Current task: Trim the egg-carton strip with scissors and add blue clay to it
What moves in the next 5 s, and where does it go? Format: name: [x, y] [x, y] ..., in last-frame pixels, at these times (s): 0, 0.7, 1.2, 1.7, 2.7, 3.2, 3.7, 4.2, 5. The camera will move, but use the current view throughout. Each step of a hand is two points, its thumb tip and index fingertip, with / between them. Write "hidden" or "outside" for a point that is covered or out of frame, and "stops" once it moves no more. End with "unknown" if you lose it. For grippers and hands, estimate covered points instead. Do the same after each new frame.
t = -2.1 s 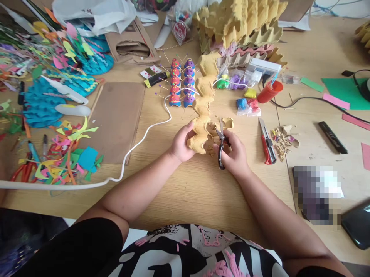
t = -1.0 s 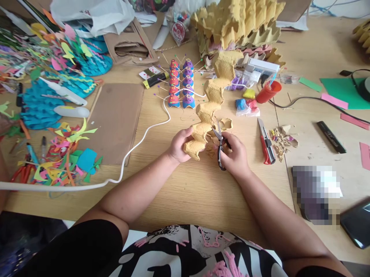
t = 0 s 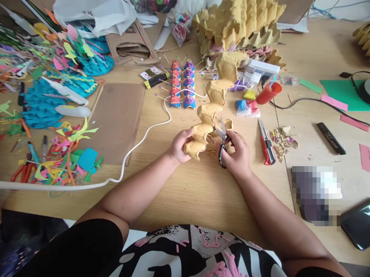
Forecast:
yellow egg-carton strip: [212, 107] [213, 108] [212, 107] [213, 108] [206, 108] [205, 108] [204, 106] [204, 108] [204, 105]
left hand: [196, 123]/[202, 132] [197, 123]/[204, 133] [197, 122]/[201, 133] [199, 123]/[205, 131] [197, 119]/[211, 119] [199, 122]/[212, 119] [198, 121]/[208, 121] [196, 119]/[210, 116] [198, 122]/[207, 117]

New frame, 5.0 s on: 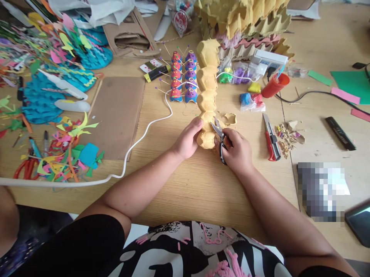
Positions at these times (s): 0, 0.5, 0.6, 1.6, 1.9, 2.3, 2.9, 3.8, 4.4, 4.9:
yellow egg-carton strip: [208, 98] [207, 99] [208, 98] [225, 120] [214, 119] [203, 117] [203, 117] [203, 116] [203, 117] [206, 119]
black-handled scissors: [221, 137] [223, 136] [223, 136] [236, 137] [231, 137] [224, 139] stops
left hand: [201, 116]/[210, 110] [202, 116]/[212, 112] [203, 117]/[213, 115] [211, 132]/[219, 127] [210, 127]/[213, 124] [199, 115]/[202, 120] [196, 115]/[202, 119] [197, 116]/[203, 116] [198, 115]/[203, 119] [201, 117]/[203, 120]
right hand: [215, 139]/[219, 134] [217, 138]/[220, 136] [215, 137]/[221, 137] [222, 141]/[225, 142] [215, 140]/[221, 138] [211, 141]/[218, 138] [214, 142]/[217, 138] [217, 142]/[218, 137] [217, 144]/[218, 140] [213, 141]/[217, 142]

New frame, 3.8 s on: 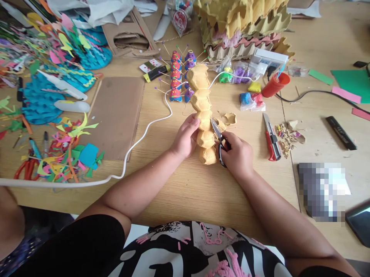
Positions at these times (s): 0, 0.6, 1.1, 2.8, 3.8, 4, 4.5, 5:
yellow egg-carton strip: [203, 116] [203, 117] [205, 119] [211, 125] [215, 130] stops
black-handled scissors: [220, 139] [220, 139] [222, 139] [229, 135] [229, 132] stops
left hand: [196, 116]/[203, 116] [197, 116]/[203, 119] [201, 117]/[203, 120] [204, 121]/[212, 126] [207, 125]/[216, 128] stops
right hand: [217, 142]/[218, 137] [217, 144]/[218, 140] [213, 141]/[217, 142] [217, 136]/[225, 132] [224, 135]/[226, 125] [224, 134]/[226, 127] [220, 136]/[226, 127] [223, 133]/[226, 130]

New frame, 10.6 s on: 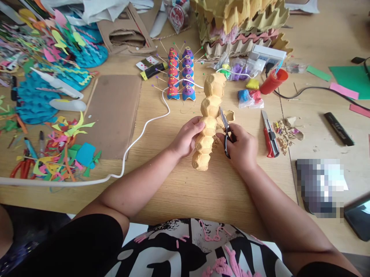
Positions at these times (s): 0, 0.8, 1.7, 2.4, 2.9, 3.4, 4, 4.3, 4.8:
yellow egg-carton strip: [209, 124] [209, 124] [221, 136] [206, 145] [201, 146] [200, 148] [204, 147] stops
black-handled scissors: [227, 130] [228, 130] [242, 128] [232, 129] [221, 129] stops
left hand: [205, 120]/[205, 126] [204, 120]/[207, 125] [217, 135]/[219, 128] [205, 120]/[210, 116] [198, 120]/[204, 116] [197, 121]/[205, 114] stops
right hand: [219, 131]/[223, 132] [220, 130]/[225, 129] [229, 127]/[230, 130] [220, 130]/[225, 128] [217, 136]/[219, 126] [219, 135]/[220, 126] [220, 134]/[221, 127] [220, 134]/[220, 128] [218, 133]/[220, 129]

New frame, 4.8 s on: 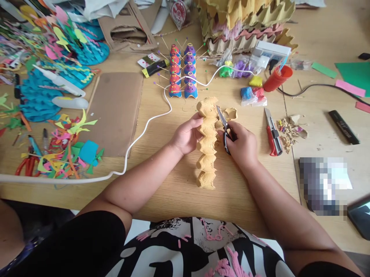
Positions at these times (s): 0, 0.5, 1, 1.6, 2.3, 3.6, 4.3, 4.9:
yellow egg-carton strip: [207, 144] [205, 145] [206, 145] [207, 145] [206, 148] [192, 147] [202, 152] [202, 151]
black-handled scissors: [225, 127] [225, 128] [230, 127] [227, 127] [232, 126] [232, 129] [234, 128] [240, 127]
left hand: [201, 120]/[207, 110] [201, 119]/[208, 112] [201, 118]/[207, 110] [205, 120]/[209, 116] [210, 121]/[213, 118] [201, 120]/[210, 122] [218, 133]/[218, 125] [219, 131]/[216, 124]
right hand: [220, 131]/[222, 127] [220, 131]/[222, 126] [220, 128]/[224, 126] [219, 129]/[224, 128] [221, 126]/[227, 126] [221, 129]/[226, 131] [219, 130]/[227, 127] [226, 124]/[232, 123]

